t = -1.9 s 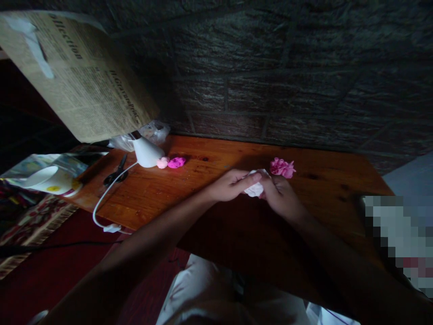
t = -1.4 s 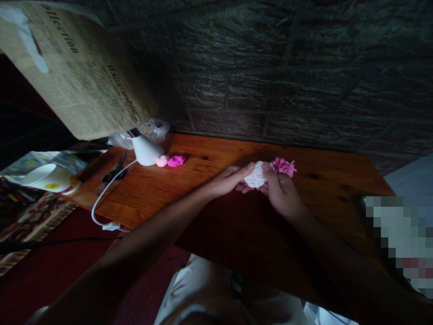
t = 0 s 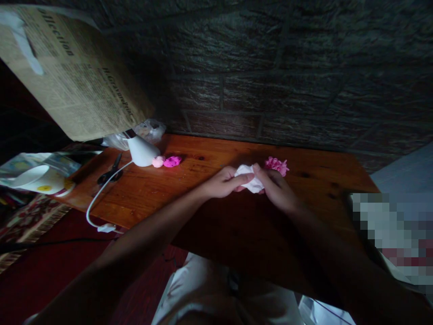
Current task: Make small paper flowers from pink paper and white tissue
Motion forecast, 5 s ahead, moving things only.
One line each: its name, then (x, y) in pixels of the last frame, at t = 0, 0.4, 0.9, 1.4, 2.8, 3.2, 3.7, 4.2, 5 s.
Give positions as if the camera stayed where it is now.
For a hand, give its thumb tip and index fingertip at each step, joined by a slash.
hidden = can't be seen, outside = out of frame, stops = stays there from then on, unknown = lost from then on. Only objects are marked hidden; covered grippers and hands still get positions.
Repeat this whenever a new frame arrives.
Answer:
white tissue paper flower: (249, 179) (248, 180) (249, 176) (250, 185) (255, 179) (253, 178) (253, 168) (248, 181) (247, 172)
left hand: (253, 178)/(236, 192) (251, 176)/(241, 191) (254, 175)/(244, 187) (253, 185)/(245, 193) (251, 171)/(246, 192) (254, 173)/(239, 192) (250, 164)/(242, 181) (245, 175)/(235, 185) (249, 165)/(242, 182)
right hand: (251, 166)/(250, 191) (247, 168)/(246, 190) (254, 163)/(254, 185) (244, 174)/(251, 190) (256, 164)/(259, 180) (262, 158)/(264, 184) (261, 159)/(263, 179) (250, 168)/(250, 192) (250, 169)/(256, 190)

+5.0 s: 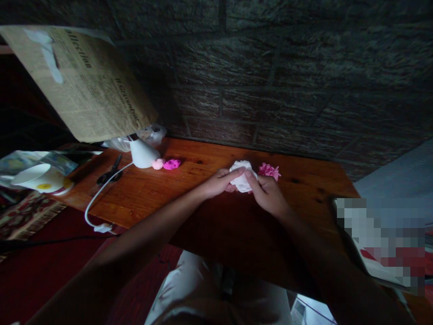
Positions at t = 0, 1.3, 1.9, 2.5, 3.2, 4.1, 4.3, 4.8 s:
white tissue paper flower: (242, 176) (245, 182) (241, 183) (241, 181) (237, 179) (232, 186) (235, 183) (238, 178)
left hand: (244, 170)/(237, 185) (248, 171)/(241, 181) (246, 171)/(244, 179) (246, 170)/(247, 171) (244, 170)/(244, 169) (246, 170)/(245, 177) (243, 165)/(248, 169) (242, 171)/(243, 168)
right hand: (245, 173)/(250, 193) (253, 168)/(253, 188) (248, 173)/(253, 187) (247, 172)/(254, 186) (244, 173)/(252, 189) (236, 183)/(241, 194) (240, 179)/(244, 190) (243, 176)/(244, 171)

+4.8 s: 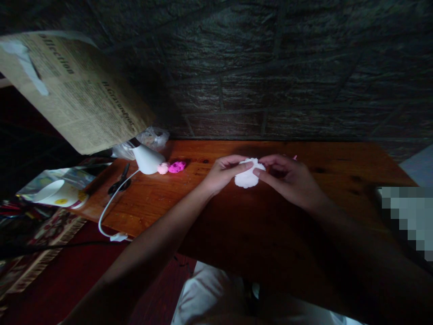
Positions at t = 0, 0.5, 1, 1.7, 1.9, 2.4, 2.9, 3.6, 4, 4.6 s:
left hand: (252, 166)/(253, 162) (255, 176)/(255, 166) (259, 172)/(257, 172) (257, 168)/(254, 167) (258, 171)/(255, 169) (257, 168)/(254, 168) (258, 173)/(254, 172) stops
right hand: (254, 171)/(255, 165) (254, 173)/(254, 168) (262, 161)/(262, 160) (262, 164)/(258, 169) (260, 167)/(258, 174) (258, 165)/(258, 175) (258, 171)/(256, 175) (263, 173)/(257, 175) (257, 175)/(256, 179) (263, 176)/(257, 178)

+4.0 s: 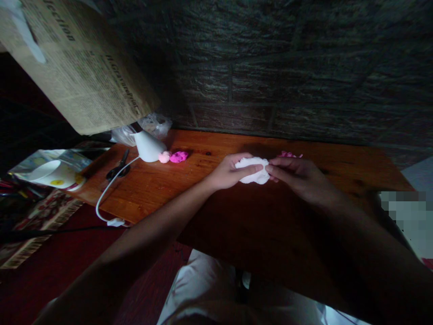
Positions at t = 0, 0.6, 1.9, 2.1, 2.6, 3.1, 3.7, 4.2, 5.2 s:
white tissue paper flower: (254, 171) (255, 169) (252, 166) (253, 166) (253, 168) (255, 167) (269, 153) (261, 165) (264, 175)
left hand: (265, 169)/(259, 168) (266, 167)/(261, 168) (264, 162)/(256, 167) (263, 161)/(256, 166) (264, 163)/(256, 168) (265, 160)/(259, 166) (262, 153)/(256, 176) (255, 159)/(245, 174) (263, 160)/(257, 173)
right hand: (263, 170)/(261, 175) (270, 171)/(262, 173) (262, 172)/(258, 175) (260, 176)/(260, 180) (255, 174)/(261, 183) (259, 168)/(265, 185) (272, 157)/(278, 172) (270, 155)/(266, 177) (261, 161)/(262, 172)

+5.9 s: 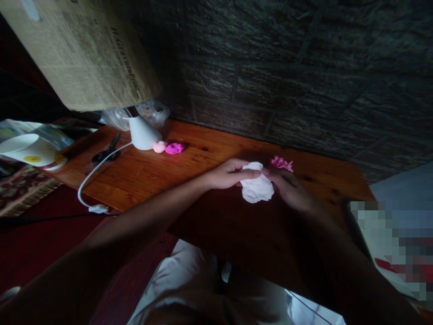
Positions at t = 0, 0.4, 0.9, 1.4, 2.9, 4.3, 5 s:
white tissue paper flower: (256, 183) (258, 183) (257, 171) (253, 169) (256, 172) (254, 163) (253, 162)
left hand: (265, 178)/(254, 182) (262, 170)/(256, 177) (261, 163)/(258, 169) (260, 165)/(256, 167) (261, 170)/(259, 174) (257, 157)/(254, 166) (258, 157)/(253, 167)
right hand: (258, 171)/(257, 184) (257, 169)/(252, 178) (263, 161)/(261, 171) (258, 162)/(255, 161) (258, 164)/(261, 182) (257, 166)/(262, 191) (249, 169)/(252, 196)

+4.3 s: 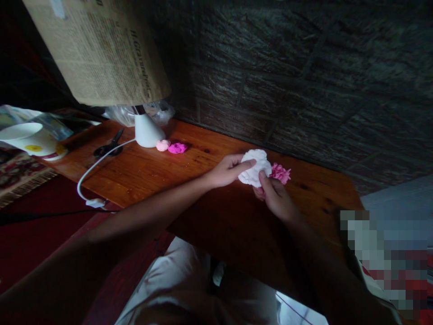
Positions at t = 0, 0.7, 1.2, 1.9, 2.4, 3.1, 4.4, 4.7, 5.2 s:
white tissue paper flower: (255, 168) (255, 167) (253, 163) (254, 164) (253, 167) (253, 168) (254, 174) (251, 178) (255, 174)
left hand: (259, 163)/(255, 171) (260, 163)/(254, 172) (257, 158)/(253, 168) (257, 158)/(252, 169) (257, 161)/(252, 169) (259, 162)/(255, 169) (261, 177)/(258, 182) (257, 180)/(253, 185) (259, 180)/(253, 185)
right hand: (258, 172)/(261, 196) (250, 173)/(251, 200) (253, 174)/(247, 197) (254, 174)/(253, 198) (261, 173)/(263, 194) (252, 177)/(253, 196) (266, 169)/(263, 195) (261, 170)/(260, 192) (261, 167)/(257, 180)

